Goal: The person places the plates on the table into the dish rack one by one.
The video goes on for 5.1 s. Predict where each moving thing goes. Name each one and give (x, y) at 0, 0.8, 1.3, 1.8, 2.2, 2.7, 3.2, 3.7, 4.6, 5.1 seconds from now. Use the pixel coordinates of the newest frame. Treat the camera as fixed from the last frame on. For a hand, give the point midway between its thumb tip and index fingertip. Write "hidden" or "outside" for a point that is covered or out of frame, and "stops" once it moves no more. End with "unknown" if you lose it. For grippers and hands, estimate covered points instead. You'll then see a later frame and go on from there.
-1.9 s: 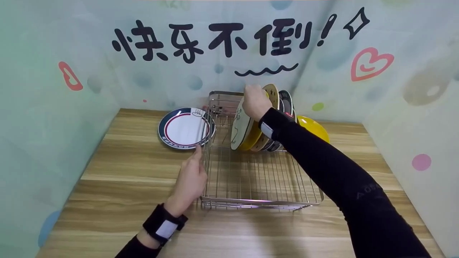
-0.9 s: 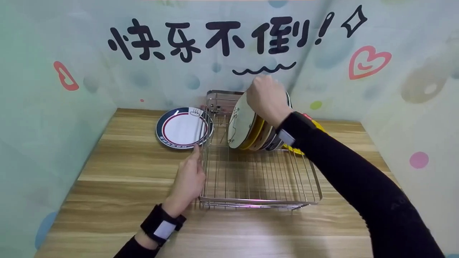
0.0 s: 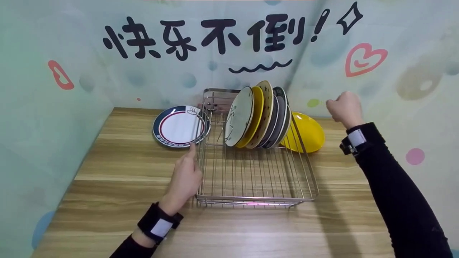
yellow plate: (303, 133) (303, 133) (303, 133) (301, 133) (302, 133) (303, 133) (303, 133) (304, 134) (320, 126) (340, 105)
right hand: (333, 102) (324, 131) (320, 135) (318, 135) (317, 135) (317, 138) (317, 139) (318, 140) (340, 135) (359, 114)

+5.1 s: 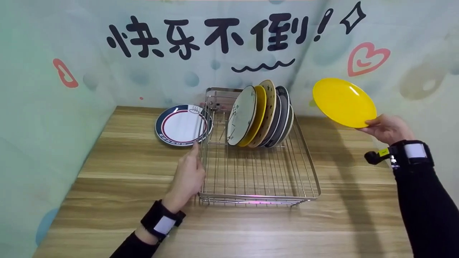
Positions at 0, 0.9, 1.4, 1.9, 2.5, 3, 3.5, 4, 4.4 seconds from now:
yellow plate: (344, 103) (326, 78) (303, 72) (281, 73) (258, 81) (242, 95) (239, 100) (239, 104) (235, 110)
right hand: (361, 113) (347, 87) (328, 77) (308, 74) (286, 77) (266, 79) (260, 73) (249, 69) (238, 76)

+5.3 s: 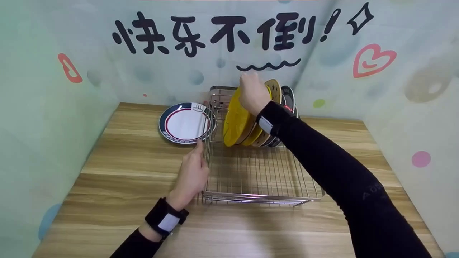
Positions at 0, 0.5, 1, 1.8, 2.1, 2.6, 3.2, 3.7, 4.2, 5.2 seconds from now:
left hand: (199, 144) (200, 145) (199, 144) (200, 143) (200, 143) (200, 143) (174, 135) (157, 132) (167, 129) (163, 126)
right hand: (245, 86) (244, 87) (253, 81) (307, 139) (306, 145) (307, 147) (311, 152) stops

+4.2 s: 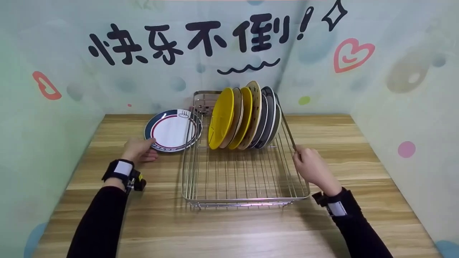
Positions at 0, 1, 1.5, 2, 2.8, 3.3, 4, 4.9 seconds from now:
white plate with blue and red rim: (173, 130) (165, 128) (146, 101) (187, 96) (205, 104) (237, 133) (252, 150) (252, 150)
left hand: (152, 138) (148, 135) (134, 115) (165, 111) (180, 118) (205, 136) (220, 149) (222, 150)
right hand: (295, 151) (295, 150) (294, 150) (292, 145) (304, 133) (301, 138) (282, 147) (282, 147)

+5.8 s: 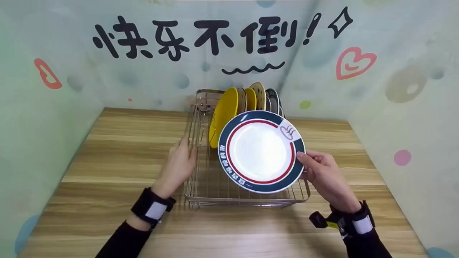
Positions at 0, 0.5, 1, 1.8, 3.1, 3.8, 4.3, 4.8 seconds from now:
white plate with blue and red rim: (261, 151) (262, 140) (254, 122) (234, 108) (215, 117) (210, 120) stops
right hand: (290, 150) (292, 134) (279, 108) (260, 85) (223, 91) (214, 94) (213, 94) (211, 96)

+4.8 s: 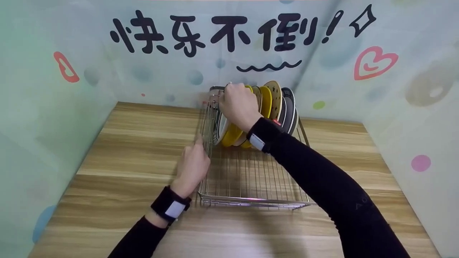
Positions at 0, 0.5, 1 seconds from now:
right hand: (227, 94) (243, 96) unknown

